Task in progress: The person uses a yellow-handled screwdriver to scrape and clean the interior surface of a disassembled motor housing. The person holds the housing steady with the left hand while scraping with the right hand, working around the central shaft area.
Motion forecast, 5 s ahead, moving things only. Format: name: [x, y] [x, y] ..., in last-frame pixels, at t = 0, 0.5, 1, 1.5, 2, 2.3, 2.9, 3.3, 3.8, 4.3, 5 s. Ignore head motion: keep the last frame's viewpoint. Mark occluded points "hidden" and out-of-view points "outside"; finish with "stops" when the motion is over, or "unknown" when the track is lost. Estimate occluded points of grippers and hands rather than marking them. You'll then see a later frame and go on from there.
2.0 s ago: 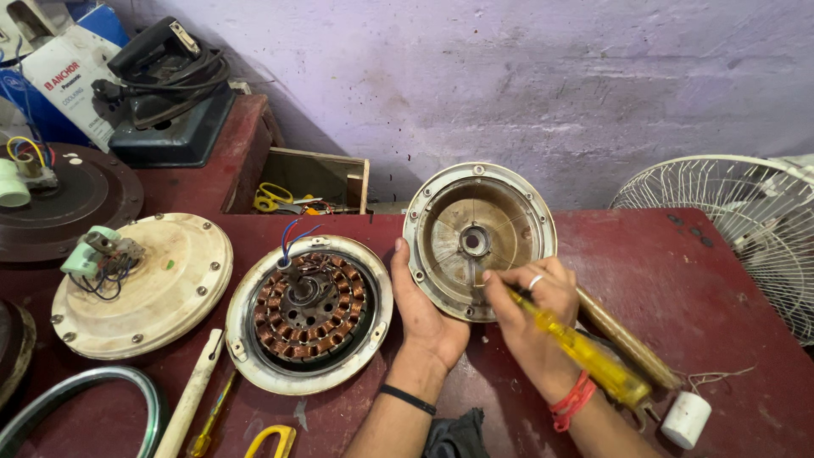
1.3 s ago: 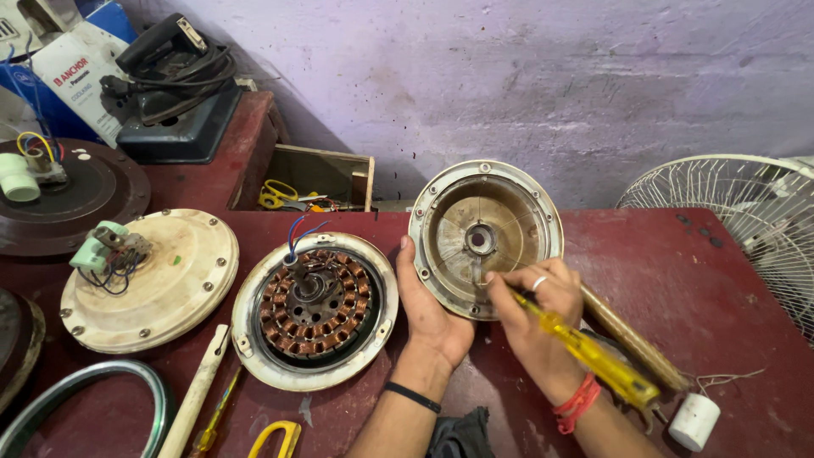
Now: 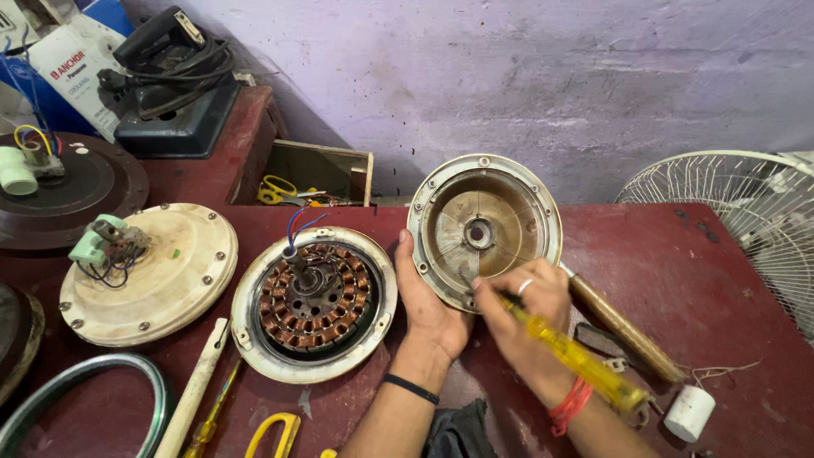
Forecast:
yellow-handled screwdriver: [557, 343] [553, 343] [546, 345] [546, 343] [554, 341] [565, 335] [552, 349] [572, 335] [569, 338] stops

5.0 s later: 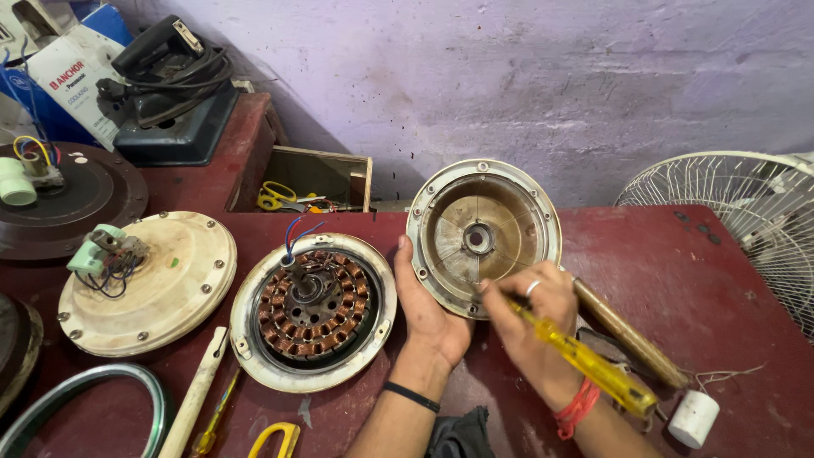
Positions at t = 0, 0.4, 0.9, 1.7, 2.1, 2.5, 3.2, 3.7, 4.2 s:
yellow-handled screwdriver: [565, 345] [571, 342] [571, 341] [549, 355] [570, 344] [556, 351] [563, 345] [571, 343] [573, 342]

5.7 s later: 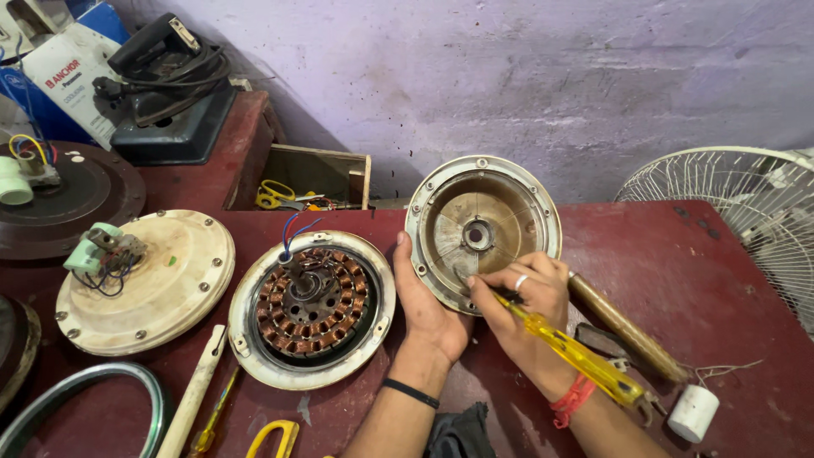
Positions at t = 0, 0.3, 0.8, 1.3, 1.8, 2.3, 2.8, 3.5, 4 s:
yellow-handled screwdriver: [556, 340] [556, 338] [567, 344] [561, 336] [573, 334] [555, 346] [558, 344] [554, 347] [550, 346]

